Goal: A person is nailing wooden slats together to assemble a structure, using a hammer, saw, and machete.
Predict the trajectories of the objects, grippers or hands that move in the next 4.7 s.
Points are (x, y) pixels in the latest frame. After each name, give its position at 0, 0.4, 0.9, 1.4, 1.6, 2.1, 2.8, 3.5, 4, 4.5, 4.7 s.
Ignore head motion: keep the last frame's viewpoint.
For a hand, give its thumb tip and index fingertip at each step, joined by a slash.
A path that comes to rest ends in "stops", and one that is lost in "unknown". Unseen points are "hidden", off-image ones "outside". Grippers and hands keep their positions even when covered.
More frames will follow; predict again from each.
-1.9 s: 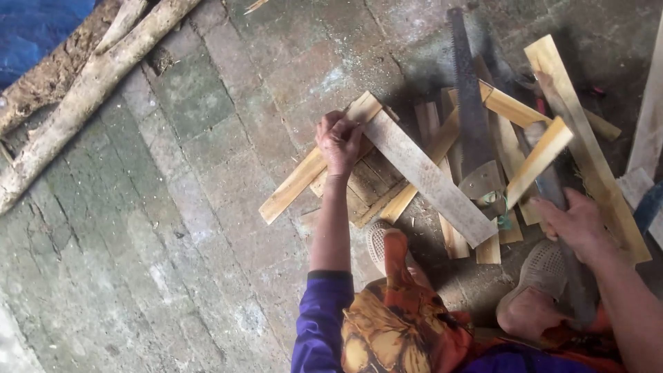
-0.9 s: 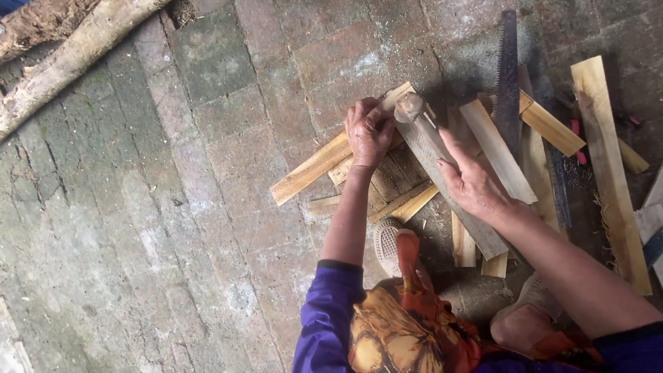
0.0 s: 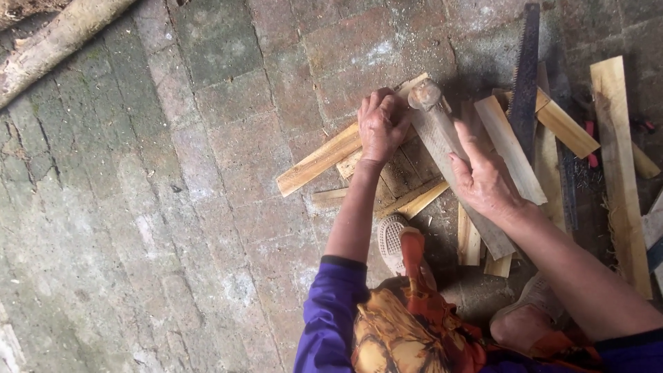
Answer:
hammer with wooden handle: (462, 161) (462, 161) (457, 156) (459, 160) (458, 156) (465, 155) (456, 158) (457, 152) (456, 153) (451, 160) (447, 160)
left hand: (411, 116)/(403, 107) (394, 115)/(396, 98) (394, 116)/(388, 92) (393, 114)/(391, 95) (394, 118)/(381, 101) (394, 112)/(380, 101) (393, 120)/(380, 104) (389, 115)/(378, 102) (392, 113)/(380, 95) stops
right hand: (448, 160)/(451, 127) (455, 162)/(457, 129) (452, 154)/(451, 119) (443, 157)/(442, 127) (450, 156)/(449, 118) (461, 149)/(451, 116) (448, 157)/(443, 122) (447, 147)/(441, 140) (449, 152)/(443, 133) (445, 152)/(428, 127) (439, 155)/(432, 126)

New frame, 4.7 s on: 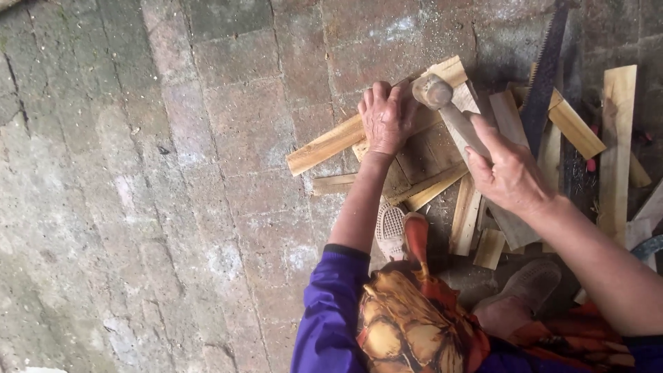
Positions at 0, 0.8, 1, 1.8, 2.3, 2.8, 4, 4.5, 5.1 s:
hammer with wooden handle: (479, 150) (528, 172) (536, 179) (512, 188) (514, 178) (511, 177) (508, 175) (517, 179) (487, 153)
yellow wooden slat: (371, 119) (382, 118) (385, 117) (396, 112) (387, 116) (385, 118) (380, 115) (380, 115) (373, 117)
wide whitish wooden slat: (486, 169) (486, 169) (486, 169) (497, 167) (502, 177) (499, 175) (492, 176) (483, 180) (483, 180)
left hand: (415, 99)/(403, 79) (428, 109)/(412, 83) (434, 122)/(413, 83) (430, 120)/(422, 79) (429, 117)/(423, 80) (430, 114)/(427, 79) (449, 103)/(426, 70) (458, 114)/(426, 66) (451, 117)/(419, 69)
right hand: (471, 144)/(469, 113) (509, 169)/(518, 158) (521, 174)/(525, 172) (494, 186)/(497, 178) (501, 186)/(504, 176) (500, 185)/(501, 175) (500, 182)/(499, 175) (505, 173)/(511, 177) (478, 149)/(483, 126)

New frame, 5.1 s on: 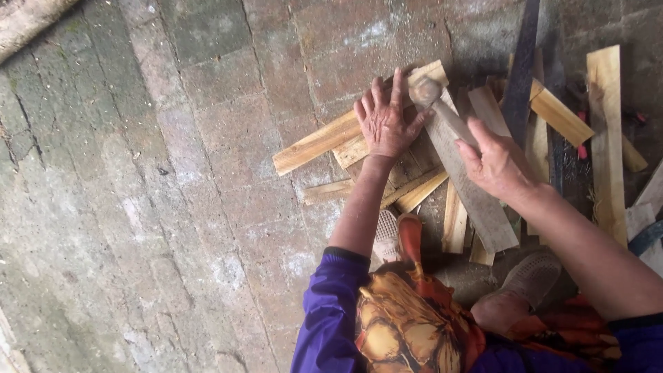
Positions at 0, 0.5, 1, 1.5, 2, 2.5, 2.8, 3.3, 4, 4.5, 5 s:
right hand: (464, 143)/(468, 120) (463, 146)/(468, 121) (464, 149)/(471, 126) (466, 147)/(474, 139) (466, 144)/(476, 143) (469, 142)/(465, 141) (462, 144)/(471, 150) (471, 142)/(478, 149) (469, 148)/(481, 147) (466, 142)/(476, 143) (466, 142)/(476, 150)

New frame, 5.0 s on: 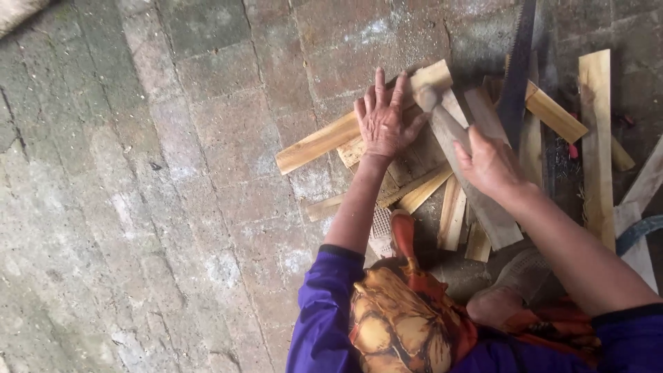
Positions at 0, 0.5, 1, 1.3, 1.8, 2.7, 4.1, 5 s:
hammer with wooden handle: (469, 148) (554, 168) (545, 186) (550, 186) stops
wide whitish wooden slat: (471, 170) (471, 170) (471, 170) (471, 170) (467, 175) (454, 180) (447, 177) (458, 184)
left hand: (429, 116)/(402, 73) (434, 117)/(410, 72) (421, 95)/(412, 66) (420, 88)/(416, 63) (418, 99)/(407, 70) (425, 106)/(425, 73) (426, 104)/(411, 71) (425, 109)/(412, 78)
right hand: (464, 141)/(474, 148) (542, 160)/(552, 164) (533, 181)/(552, 172) (536, 175)/(552, 164) (464, 164)/(471, 143) (448, 181)/(464, 159) (444, 94)/(435, 66) (559, 116)/(563, 113)

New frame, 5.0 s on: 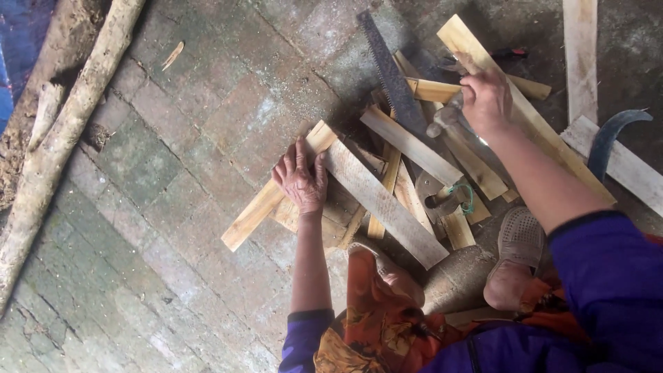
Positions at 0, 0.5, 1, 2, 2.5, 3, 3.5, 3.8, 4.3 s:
left hand: (325, 153)/(301, 136) (323, 154)/(298, 136) (324, 153)/(298, 135) (324, 148)/(300, 131) (335, 150)/(311, 126) (337, 150)/(312, 130) (336, 145)/(325, 137) stops
right hand: (462, 87)/(463, 84) (498, 106)/(505, 100) (495, 120)/(498, 121) (489, 112)/(491, 110) (387, 131)/(378, 131) (353, 138)/(348, 143) (343, 138)/(334, 136) (337, 141)/(329, 137) (329, 140)/(324, 138)

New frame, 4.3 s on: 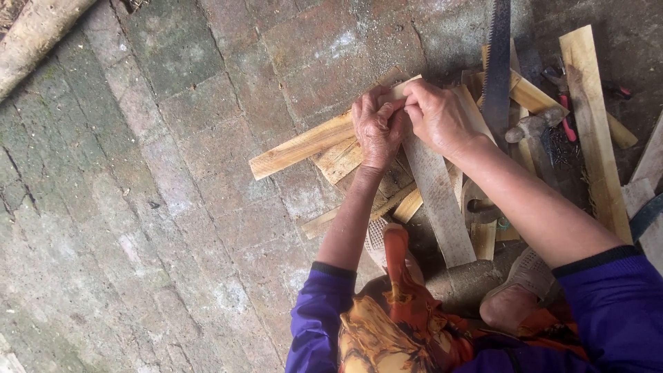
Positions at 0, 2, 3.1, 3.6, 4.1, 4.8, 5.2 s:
curved machete: (645, 216) (642, 217) hidden hidden (521, 130) (404, 108) (397, 104)
yellow wooden slat: (337, 127) (334, 137) (317, 141) (319, 148) (324, 153) (332, 134) (332, 133)
left hand: (403, 111)/(402, 106) (389, 111)/(386, 110) (376, 107)/(373, 107) (380, 115)/(384, 116) (384, 122)/(390, 115) (398, 114)/(395, 110) (398, 112)/(394, 110)
right hand: (410, 106)/(408, 101) outside (543, 329)/(550, 320) (559, 253)/(567, 239) (598, 202)/(603, 188) (457, 176)/(460, 148) (456, 173)/(461, 143)

